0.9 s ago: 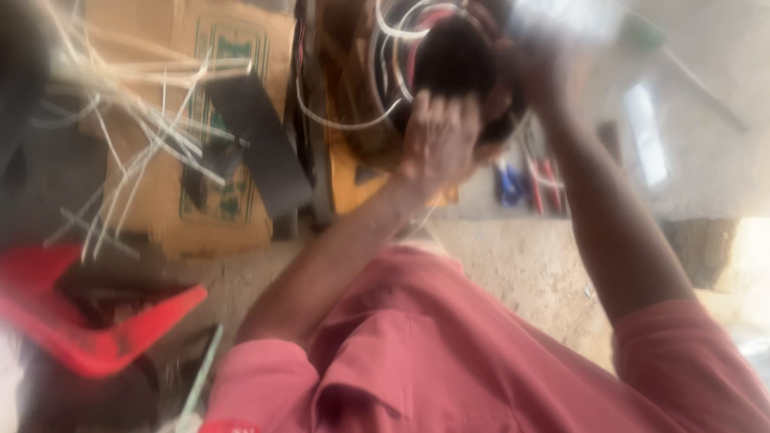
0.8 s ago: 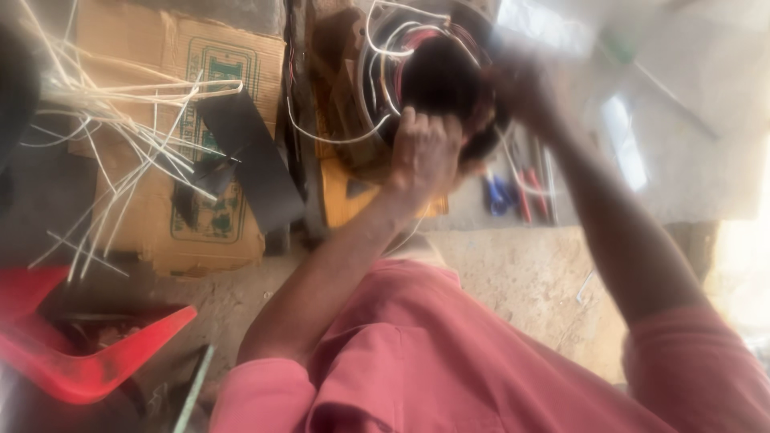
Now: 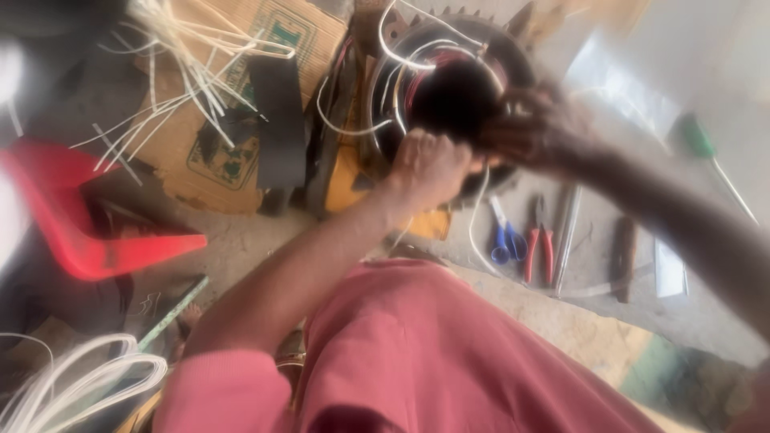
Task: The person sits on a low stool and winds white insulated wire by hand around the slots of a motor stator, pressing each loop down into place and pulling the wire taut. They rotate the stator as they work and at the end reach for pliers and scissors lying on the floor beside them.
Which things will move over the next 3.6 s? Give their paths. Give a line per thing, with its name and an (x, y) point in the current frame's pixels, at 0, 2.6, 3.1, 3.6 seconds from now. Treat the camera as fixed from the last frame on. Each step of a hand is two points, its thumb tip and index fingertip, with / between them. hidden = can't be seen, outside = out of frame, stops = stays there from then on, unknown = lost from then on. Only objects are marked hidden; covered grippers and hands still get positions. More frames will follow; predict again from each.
white insulated lead wire: (474, 229) (497, 203) (555, 259) (524, 242)
left hand: (463, 165)/(445, 171) outside (481, 156)/(487, 143) (502, 178)/(476, 167)
right hand: (493, 144)/(478, 149) (473, 187)/(494, 160) (472, 178)/(466, 167) (561, 289)/(565, 289)

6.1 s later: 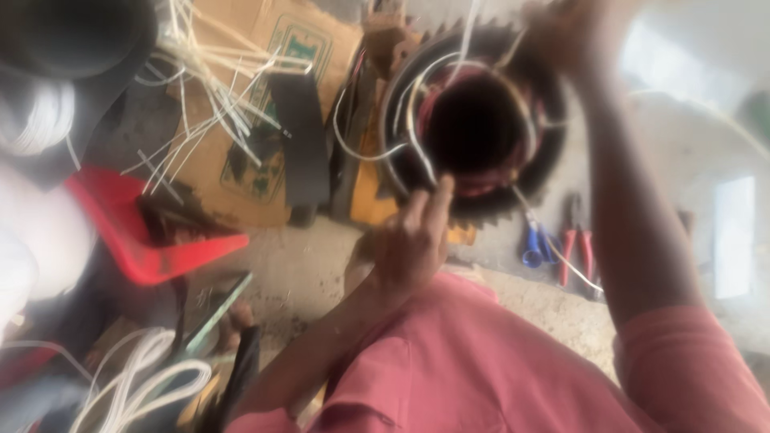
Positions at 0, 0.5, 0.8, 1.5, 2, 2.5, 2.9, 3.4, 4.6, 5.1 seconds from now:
motor stator with copper windings: (472, 125) (469, 121) (474, 126) (474, 126) (474, 126) (474, 126) (474, 126) (474, 126) (455, 113) (459, 112)
white insulated lead wire: (354, 155) (354, 155) (354, 155) (360, 160) (310, 164) (306, 163) (297, 151) (331, 168) stops
white insulated lead wire: (662, 96) (662, 96) (662, 96) (662, 96) (662, 96) (662, 96) (663, 129) (664, 152) (663, 157) (694, 126)
left hand: (445, 207)/(443, 176) (427, 205)/(436, 167) (422, 189)/(423, 159) (358, 152)/(335, 169) (232, 175)/(208, 183) (200, 182)/(202, 174) (170, 171)/(170, 169) (257, 199)/(251, 187) (554, 120)/(537, 124) (551, 110)/(542, 113)
right hand: (543, 18)/(552, 31) (546, 39)/(547, 33) (561, 121)/(573, 92) (636, 116)/(665, 131) (579, 141)/(599, 126) (746, 202)/(750, 184) (622, 146)/(654, 112) (676, 185)/(688, 211) outside/(764, 163) outside

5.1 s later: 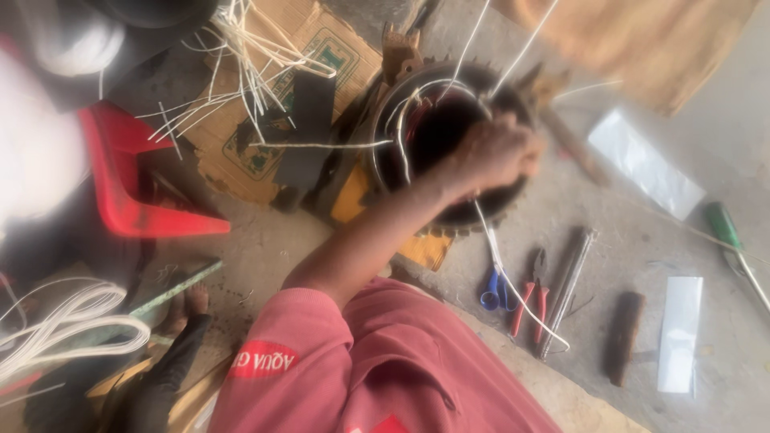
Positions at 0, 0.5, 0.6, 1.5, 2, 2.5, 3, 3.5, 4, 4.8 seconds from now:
motor stator with copper windings: (451, 144) (454, 141) (454, 141) (452, 158) (456, 153) (448, 155) (443, 159) (438, 161) (452, 154) (452, 143)
white insulated lead wire: (650, 209) (614, 184) stops
left hand: (530, 162)/(521, 161) (379, 170)/(378, 166) (371, 206)/(371, 205) (392, 151)/(383, 110) (382, 160)/(381, 159) (382, 158)/(361, 111) (369, 165)/(358, 121) (365, 167)/(352, 120) (384, 158)/(364, 100) (411, 214)/(424, 197)
right hand: (722, 294)/(744, 276) (604, 300)/(629, 295) (541, 285)/(560, 276) (541, 215)/(560, 202) (532, 179)/(535, 164) (510, 185)/(532, 170) (493, 193)/(524, 179) (493, 193)/(525, 178) (508, 187)/(536, 175) (514, 148)/(509, 133)

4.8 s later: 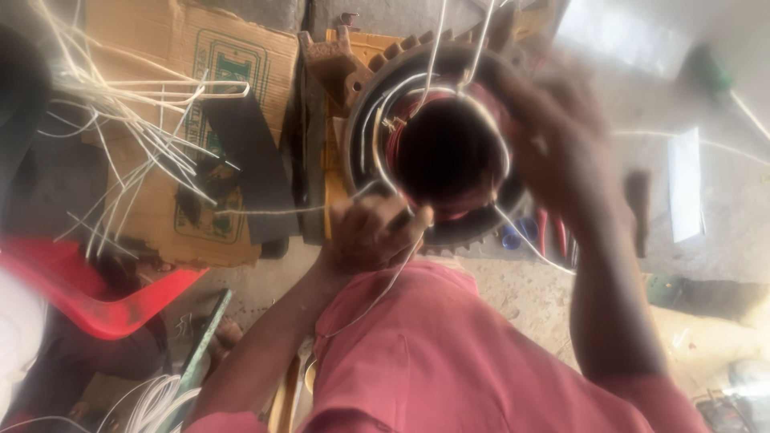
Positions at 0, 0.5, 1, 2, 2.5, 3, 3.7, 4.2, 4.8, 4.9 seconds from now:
motor stator with copper windings: (440, 147) (441, 142) (442, 140) (438, 132) (445, 130) (441, 129) (445, 140) stops
white insulated lead wire: (532, 245) (532, 245) (543, 258) (540, 250) (541, 297) stops
white insulated lead wire: (437, 41) (437, 41) (437, 41) (437, 41) (437, 41) (437, 41) (437, 41) (437, 41) outside outside
left hand: (422, 229)/(430, 210) (420, 222)/(428, 202) (421, 234)/(424, 200) (485, 182)/(486, 172) (481, 193)/(460, 200) (497, 196)/(468, 213) (433, 137)/(397, 94) (399, 121)/(388, 93) (426, 86)/(415, 91) (425, 87)/(410, 98)
right hand: (508, 117)/(496, 102) (484, 97)/(466, 79) (498, 204)/(494, 199) (491, 191)/(491, 191) (496, 180)/(483, 175) (497, 175)/(485, 174) (447, 130)/(437, 116) (400, 87)/(412, 91) outside outside

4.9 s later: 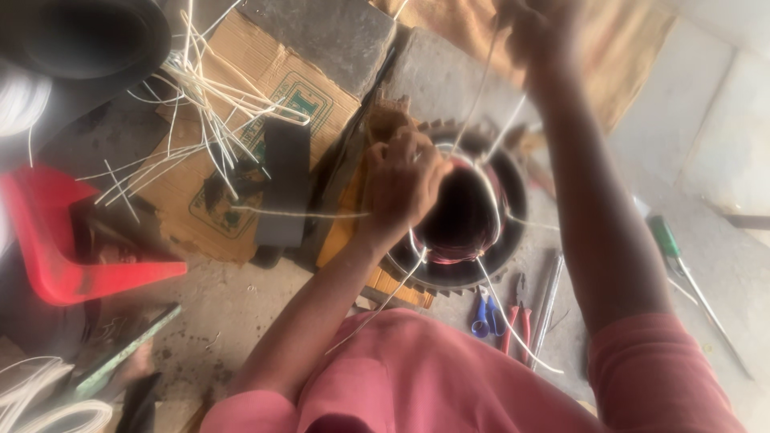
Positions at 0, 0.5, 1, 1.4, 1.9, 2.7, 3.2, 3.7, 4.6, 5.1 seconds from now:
white insulated lead wire: (546, 226) (546, 226) (546, 226) (546, 226) (546, 226) (546, 226) (546, 226) (546, 226) (546, 226) (595, 247)
white insulated lead wire: (484, 77) (475, 73) (494, 81) (487, 92) (475, 85) (460, 95) (451, 106) (443, 116) stops
left hand: (448, 162)/(434, 167) (450, 162)/(435, 168) (448, 160)/(436, 168) (451, 158)/(437, 165) (449, 160)/(438, 166) (457, 157)/(446, 157) (447, 147)/(429, 125) (398, 157)/(383, 133) (385, 194)/(367, 156) (391, 229)/(391, 196)
right hand: outside/(512, 1) outside outside outside (510, 4)/outside outside (566, 86)/(617, 56) (485, 218)/(502, 196) (490, 220)/(497, 213) (502, 227)/(521, 226)

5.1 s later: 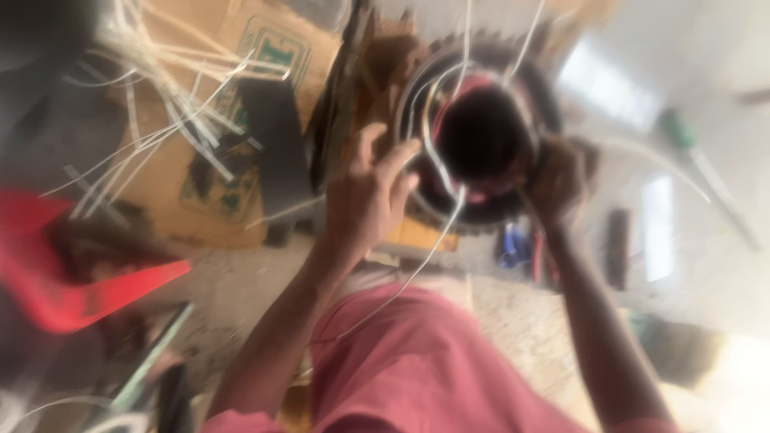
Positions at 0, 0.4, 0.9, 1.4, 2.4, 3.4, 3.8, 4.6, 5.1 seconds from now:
motor stator with copper windings: (479, 135) (475, 143) (471, 144) (463, 149) (474, 131) (464, 141) (455, 144) (492, 128) (492, 128)
white insulated lead wire: (638, 149) (639, 180) (635, 147) (635, 147) (635, 147) (635, 147) (656, 151) (630, 177) hidden
left hand: (411, 177)/(406, 140) (415, 170)/(370, 105) (403, 186)/(362, 123) (399, 184)/(363, 121) (412, 158)/(367, 97) (401, 158)/(359, 109) (396, 162)/(354, 106) (681, 202)/(650, 201) (697, 116)/(653, 131)
right hand: (524, 151)/(546, 144) (544, 142)/(544, 138) (468, 152)/(469, 148) (562, 152)/(556, 114) (495, 165)/(485, 167) (498, 120)/(482, 118) (544, 128)/(536, 123) (717, 192)/(709, 190) (692, 171)/(678, 160)

